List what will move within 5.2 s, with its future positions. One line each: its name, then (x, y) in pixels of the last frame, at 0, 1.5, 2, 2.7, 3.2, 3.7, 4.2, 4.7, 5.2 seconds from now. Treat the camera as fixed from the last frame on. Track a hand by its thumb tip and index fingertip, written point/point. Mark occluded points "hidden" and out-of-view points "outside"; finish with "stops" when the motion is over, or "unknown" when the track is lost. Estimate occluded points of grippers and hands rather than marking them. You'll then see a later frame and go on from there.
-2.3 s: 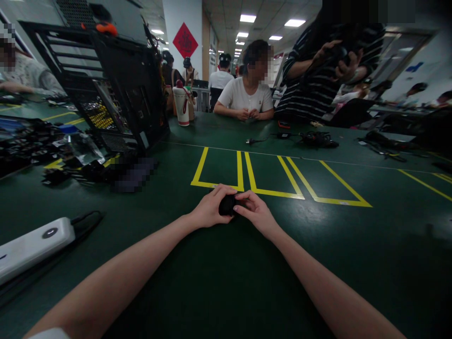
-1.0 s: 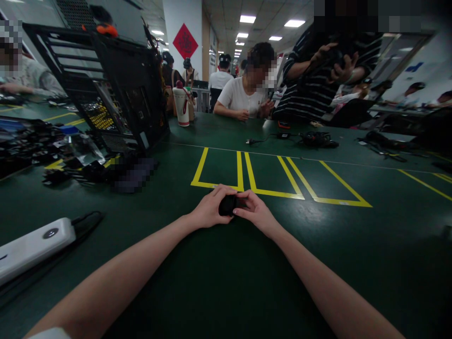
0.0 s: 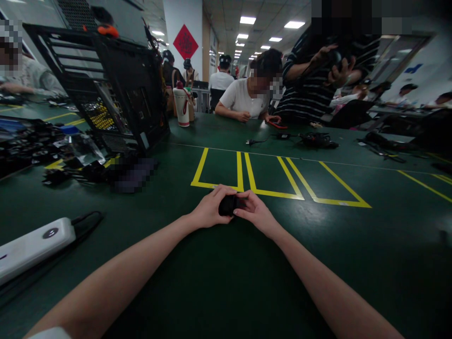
black computer mouse: (228, 205) (227, 205) (228, 205) (230, 201) (232, 221) outside outside (81, 335) (55, 294)
left hand: (232, 218)/(237, 195) (231, 217)/(238, 194) (231, 217)/(238, 194) (231, 210)/(231, 189) (233, 233)/(232, 205) outside unknown
right hand: (236, 212)/(238, 199) (235, 211)/(236, 198) (240, 212)/(235, 204) (237, 210)/(236, 195) (240, 231)/(238, 214) outside outside/(215, 334) (350, 334)/(346, 314) (316, 326)/(308, 300)

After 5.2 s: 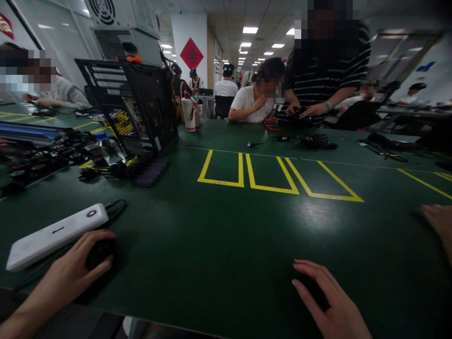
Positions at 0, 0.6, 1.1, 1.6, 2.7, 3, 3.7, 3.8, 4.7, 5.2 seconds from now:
black computer mouse: (101, 252) (232, 194) stops
left hand: (121, 250)/(124, 233) (237, 203)/(238, 184) (234, 202)/(235, 180) (235, 200)/(239, 181) (234, 203)/(238, 184) stops
right hand: (296, 284)/(292, 267) (236, 191)/(235, 189) (236, 196)/(234, 188) stops

